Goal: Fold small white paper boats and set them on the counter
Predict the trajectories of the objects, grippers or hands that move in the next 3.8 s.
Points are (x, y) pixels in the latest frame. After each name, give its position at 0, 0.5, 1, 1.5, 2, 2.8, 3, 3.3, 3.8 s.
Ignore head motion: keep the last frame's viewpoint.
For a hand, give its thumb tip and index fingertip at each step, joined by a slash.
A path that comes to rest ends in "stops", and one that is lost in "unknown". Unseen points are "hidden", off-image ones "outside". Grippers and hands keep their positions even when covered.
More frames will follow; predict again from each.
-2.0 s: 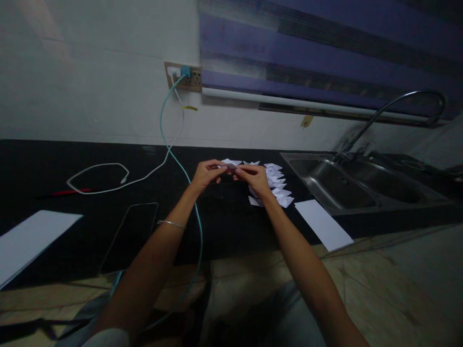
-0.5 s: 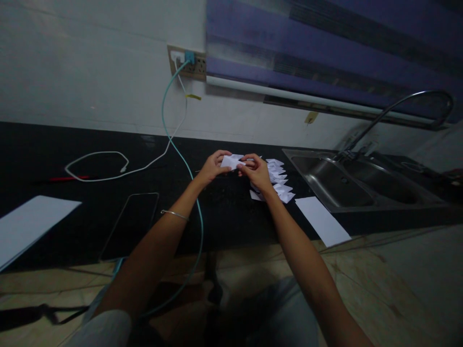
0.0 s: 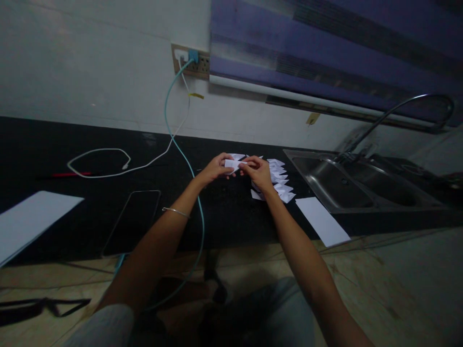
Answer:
folded white paper: (232, 166) (233, 169) (234, 168) (232, 170) (234, 164) (235, 159) (232, 162) (235, 158) (235, 156)
left hand: (235, 170)/(235, 162) (239, 172)/(241, 167) (240, 173)/(240, 166) (240, 175)/(240, 178) (241, 170)/(238, 177) (236, 160)/(232, 171) (232, 155)/(230, 168) (238, 163)/(235, 170) (232, 161)/(230, 159)

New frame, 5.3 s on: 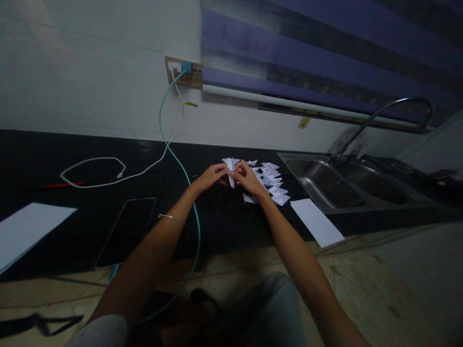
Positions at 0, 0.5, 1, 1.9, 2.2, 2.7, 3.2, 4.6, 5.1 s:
folded white paper: (231, 172) (230, 170) (228, 158) (230, 159) (229, 159) (230, 162) (229, 162) (229, 167) (230, 169)
left hand: (231, 171)/(230, 176) (232, 170)/(230, 171) (227, 165)/(225, 157) (221, 164)/(218, 156) (224, 166)/(221, 151) (222, 166)/(222, 157) (223, 166)/(226, 160) (225, 173)/(226, 167) (224, 169)/(226, 164)
right hand: (231, 173)/(236, 171) (232, 173)/(232, 173) (235, 173)/(235, 164) (238, 168)/(233, 164) (238, 169)/(233, 165) (239, 172)/(232, 167) (236, 171)/(232, 168) (237, 174)/(235, 170) (241, 172)/(239, 168)

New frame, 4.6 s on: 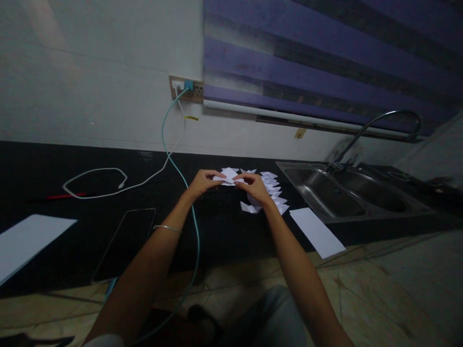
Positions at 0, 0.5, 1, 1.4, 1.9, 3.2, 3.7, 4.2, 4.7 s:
left hand: (224, 182)/(225, 177) (224, 179)/(225, 174) (216, 179)/(217, 175) (219, 179)/(219, 175) (229, 180)/(229, 170) (226, 176)/(226, 173) (226, 177)/(226, 180) (226, 175)/(227, 166) (225, 174)/(226, 169)

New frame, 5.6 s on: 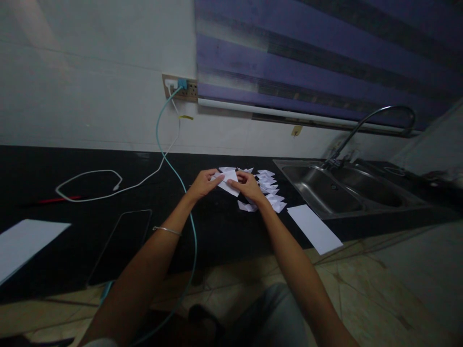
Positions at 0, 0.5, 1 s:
right hand: (230, 182)/(230, 177) (227, 186)/(225, 181) (228, 190)/(231, 188)

